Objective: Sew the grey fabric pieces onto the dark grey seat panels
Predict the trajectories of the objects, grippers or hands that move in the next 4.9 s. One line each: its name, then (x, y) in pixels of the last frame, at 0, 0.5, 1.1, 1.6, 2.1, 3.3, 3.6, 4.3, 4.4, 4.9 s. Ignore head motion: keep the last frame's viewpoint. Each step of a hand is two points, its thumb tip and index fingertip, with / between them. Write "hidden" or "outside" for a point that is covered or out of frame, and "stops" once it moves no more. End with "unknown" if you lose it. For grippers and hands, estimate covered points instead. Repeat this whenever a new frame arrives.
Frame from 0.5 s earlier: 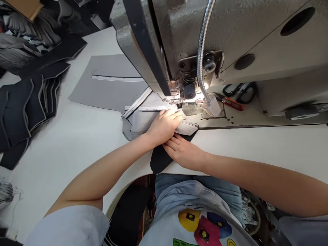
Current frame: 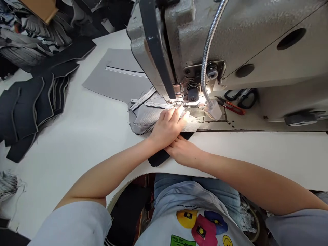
grey and black sewn seat cover: (131, 89) (131, 88) (129, 88) (131, 90) (131, 87) (128, 82) (128, 81) (127, 79) stops
black oval fabric piece: (164, 152) (167, 149) (167, 149) (169, 146) (167, 139) (148, 116) (146, 116) hidden hidden hidden
left hand: (178, 121)/(186, 116) (169, 131)/(179, 121) (178, 127)/(173, 107) (169, 126)/(181, 118) (171, 118)/(180, 113) (176, 116)/(180, 117) (177, 117)/(181, 116) (176, 110)/(178, 113) stops
right hand: (169, 149)/(162, 146) (182, 141)/(175, 140) (186, 136)/(179, 133) (189, 132)/(191, 137) (184, 135)/(182, 133) (154, 147)/(157, 134) (186, 125)/(181, 120) (188, 119)/(186, 113) stops

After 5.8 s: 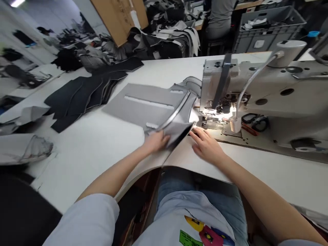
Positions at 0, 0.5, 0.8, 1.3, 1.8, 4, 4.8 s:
grey and black sewn seat cover: (156, 109) (135, 136) (132, 137) (127, 153) outside outside outside
black oval fabric piece: hidden (161, 152) (8, 5) (61, 109) hidden hidden hidden
grey seat panel with white strips: hidden hidden hidden hidden hidden (60, 102) (128, 133)
left hand: (169, 135)/(165, 134) (111, 140)/(122, 141) (20, 120)/(32, 122) (88, 135)/(85, 134) unknown

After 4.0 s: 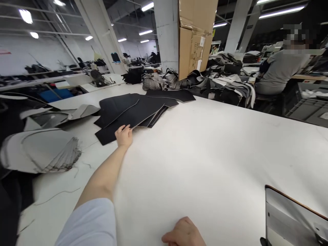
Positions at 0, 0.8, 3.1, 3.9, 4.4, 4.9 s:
grey seat panel with white strips: (118, 113) (180, 194) (164, 193) stops
curved black panel with grey backing: hidden hidden outside outside outside (170, 175)
left hand: (129, 129)/(131, 128) outside outside outside unknown

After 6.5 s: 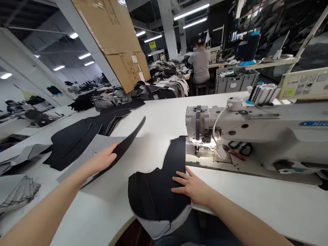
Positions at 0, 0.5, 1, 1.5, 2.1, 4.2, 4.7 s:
grey seat panel with white strips: (124, 169) (132, 179) (138, 178) (143, 178) (146, 177) hidden hidden
curved black panel with grey backing: (161, 184) (179, 235) (185, 231) (188, 230) (190, 229) hidden hidden
right hand: (185, 192)/(171, 190) (181, 213)/(175, 207) (188, 206)/(183, 203) (188, 208)/(184, 204) (188, 208)/(186, 205) outside outside

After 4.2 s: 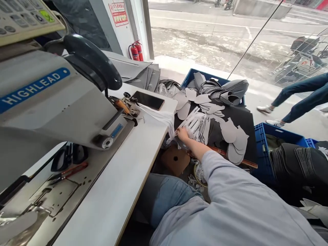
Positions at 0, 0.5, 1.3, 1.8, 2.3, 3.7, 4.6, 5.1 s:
long white strip with black edge: (189, 120) (188, 118) outside outside outside outside outside outside
right hand: (174, 132)/(176, 129) (177, 123)/(179, 123) (134, 216)/(145, 209) (117, 222)/(118, 204) (106, 232)/(104, 214) outside outside outside

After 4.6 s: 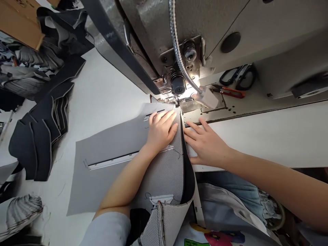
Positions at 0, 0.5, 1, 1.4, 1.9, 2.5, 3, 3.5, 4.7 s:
grey seat panel with white strips: (128, 164) (129, 163) (129, 162) (127, 162) (126, 157) (127, 162) (127, 160) stops
curved black panel with grey backing: (187, 188) (187, 184) (186, 191) (183, 193) (180, 191) (182, 188) (181, 185) stops
long white strip with black edge: (194, 174) (193, 174) (191, 174) (190, 177) (188, 178) (188, 177) (189, 176) (190, 178) (188, 174)
left hand: (174, 122)/(176, 114) (176, 121)/(176, 111) (176, 120)/(178, 110) (180, 135)/(179, 109) (174, 135)/(176, 110) (176, 134)/(177, 112) (175, 130)/(176, 112) stops
right hand: (186, 155)/(182, 137) (185, 156)/(180, 135) (184, 155)/(179, 134) (188, 154)/(187, 153) (183, 158)/(176, 151) (183, 159)/(177, 151) (188, 154)/(189, 156) (184, 160)/(179, 142) (186, 161)/(179, 143)

